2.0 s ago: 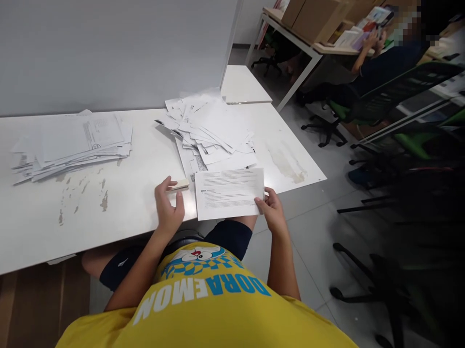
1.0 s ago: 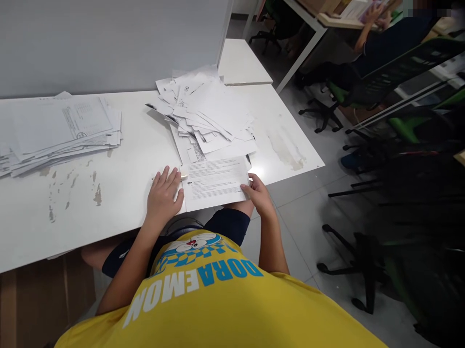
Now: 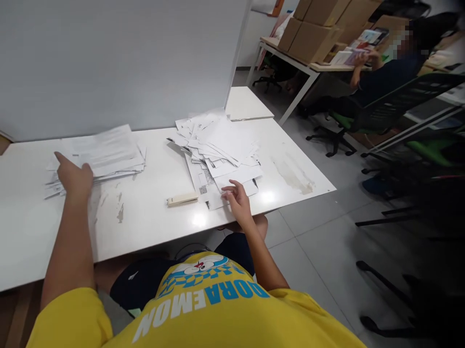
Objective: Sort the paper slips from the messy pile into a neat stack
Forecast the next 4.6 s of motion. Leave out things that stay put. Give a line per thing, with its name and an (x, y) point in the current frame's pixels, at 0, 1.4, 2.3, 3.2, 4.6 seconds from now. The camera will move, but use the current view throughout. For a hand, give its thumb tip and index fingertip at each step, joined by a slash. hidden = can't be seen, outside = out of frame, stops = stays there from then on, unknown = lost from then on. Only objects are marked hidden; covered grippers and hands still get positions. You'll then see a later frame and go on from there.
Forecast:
paper slips with printed paragraphs: (100, 150) (112, 147) stops
blank white paper slips: hidden (235, 140) (225, 150) (225, 153) (215, 187)
left hand: (93, 163)/(59, 152) (94, 165)/(89, 157) (94, 165)/(93, 160) (206, 142)/(204, 132) unknown
right hand: (228, 191)/(229, 182) (265, 138)/(261, 138) (242, 146)/(247, 138) (257, 143)/(268, 132) (248, 187)/(241, 180)

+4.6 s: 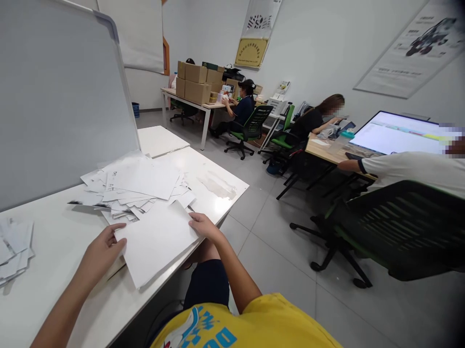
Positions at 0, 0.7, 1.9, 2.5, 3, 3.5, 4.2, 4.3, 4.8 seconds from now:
blank white paper slips: (156, 240) (165, 248) (154, 266) (155, 263) (138, 262) (29, 291) outside outside outside
paper slips with dense printed table: hidden hidden hidden hidden hidden hidden (157, 183) (159, 181) (167, 165)
cream stapler: hidden hidden (119, 269) (121, 267) hidden hidden (95, 292) stops
right hand: (189, 222)/(180, 218) (194, 225)/(183, 221) (184, 239)/(174, 236) (179, 236)/(172, 237) (178, 232)/(169, 228) (104, 244)/(88, 237) (157, 190)/(155, 191) (161, 188)/(159, 192) (183, 170)/(180, 176)

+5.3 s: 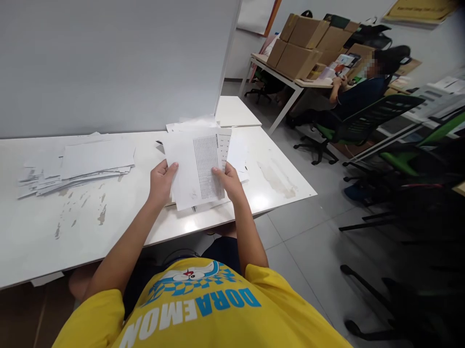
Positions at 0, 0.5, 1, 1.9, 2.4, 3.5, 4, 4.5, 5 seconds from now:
paper slips with dense printed table: (196, 168) (187, 190) (181, 203) (215, 205) (214, 207) (255, 202) (180, 177) (99, 152) (109, 154)
cream stapler: hidden hidden hidden (175, 201) (170, 200) (172, 201) (165, 203) stops
left hand: (178, 162)/(177, 160) (175, 193)/(153, 173) (168, 212)/(154, 207) (174, 213)/(169, 199) (178, 214)/(177, 195) (182, 212)/(179, 194) unknown
right hand: (213, 166)/(210, 162) (207, 187)/(211, 195) (214, 198)/(215, 185) (239, 204)/(236, 200) (237, 205)/(234, 200) (279, 205)/(278, 198) (225, 162)/(224, 158) (226, 150)/(227, 160) (244, 145)/(237, 147)

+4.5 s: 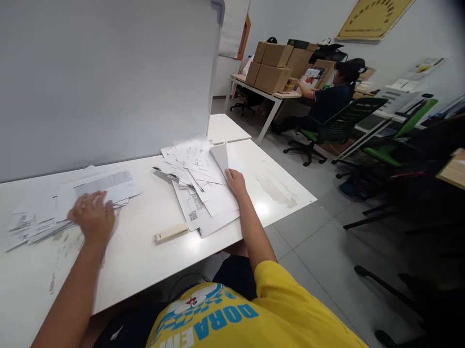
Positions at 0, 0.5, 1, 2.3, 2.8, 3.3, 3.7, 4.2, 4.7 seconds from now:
paper slips with dense printed table: (100, 189) (110, 190) (110, 190) (110, 190) (110, 190) (110, 190) (110, 190) (110, 190) hidden
blank white paper slips: (221, 159) (225, 156) (212, 214) (215, 224) (215, 228) (215, 228) (235, 215) (132, 185) (105, 190)
left hand: (122, 195)/(120, 189) (177, 190)/(175, 178) (195, 210)/(192, 196) (176, 252)/(155, 233) (180, 249)/(188, 227) (176, 248)/(190, 228) (179, 250)/(179, 228) (119, 202)/(96, 201) (112, 203)/(102, 199)
right hand: (225, 170)/(227, 179) (242, 165)/(236, 166) (239, 212)/(238, 202) (242, 226)/(242, 219) (243, 228)/(242, 221) (242, 225)/(242, 220) (262, 219)/(263, 213) (211, 188)/(211, 181) (221, 180)/(222, 173)

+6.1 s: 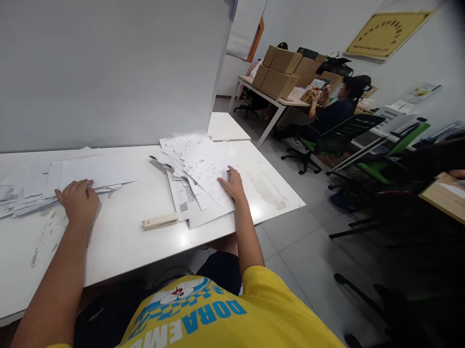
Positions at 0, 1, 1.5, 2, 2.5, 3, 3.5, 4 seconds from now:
paper slips with thin form lines: hidden (213, 169) (223, 167) (221, 213) (218, 217) (212, 225) (215, 223) (210, 223)
left hand: (92, 188)/(95, 183) (184, 170)/(178, 171) (218, 205)/(218, 208) (197, 246)/(203, 243) (192, 225)/(178, 185) (185, 235)/(186, 232) (190, 231)/(187, 221) (168, 234)/(177, 215)
right hand: (219, 178)/(227, 166) (265, 215)/(267, 212) (247, 213)/(246, 207) (238, 217)/(237, 211) (241, 213)/(223, 214) (238, 218)/(240, 198) (237, 221)/(234, 211) (230, 216)/(225, 208)

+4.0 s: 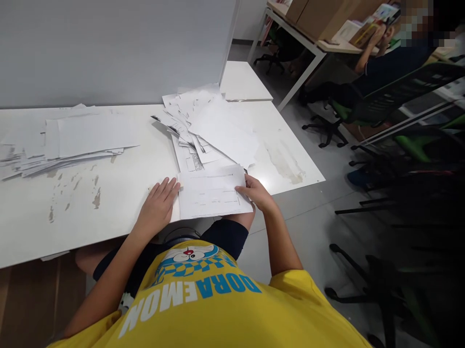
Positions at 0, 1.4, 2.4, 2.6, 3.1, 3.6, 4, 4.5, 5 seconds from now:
paper slips with thin form lines: (214, 192) (100, 125) (67, 153) stops
paper slips with boxed text: hidden hidden (218, 128) (219, 130) (232, 140) (217, 171) (210, 178) (209, 193) (214, 200)
cream stapler: (169, 189) (167, 199) (163, 194) (164, 194) (166, 193) (154, 193) (154, 193) (154, 193) (168, 192)
left hand: (171, 201)/(180, 184) (168, 202)/(178, 194) (165, 198)/(174, 190) (164, 197)/(173, 189) (163, 197)/(171, 186) (202, 188)/(194, 175) (189, 198)/(173, 183) (175, 198)/(168, 182) (166, 203)/(173, 185)
right hand: (236, 187)/(232, 178) (141, 129)/(139, 118) (217, 152)/(214, 139) (221, 157)/(216, 148) (242, 148)/(236, 154) unknown

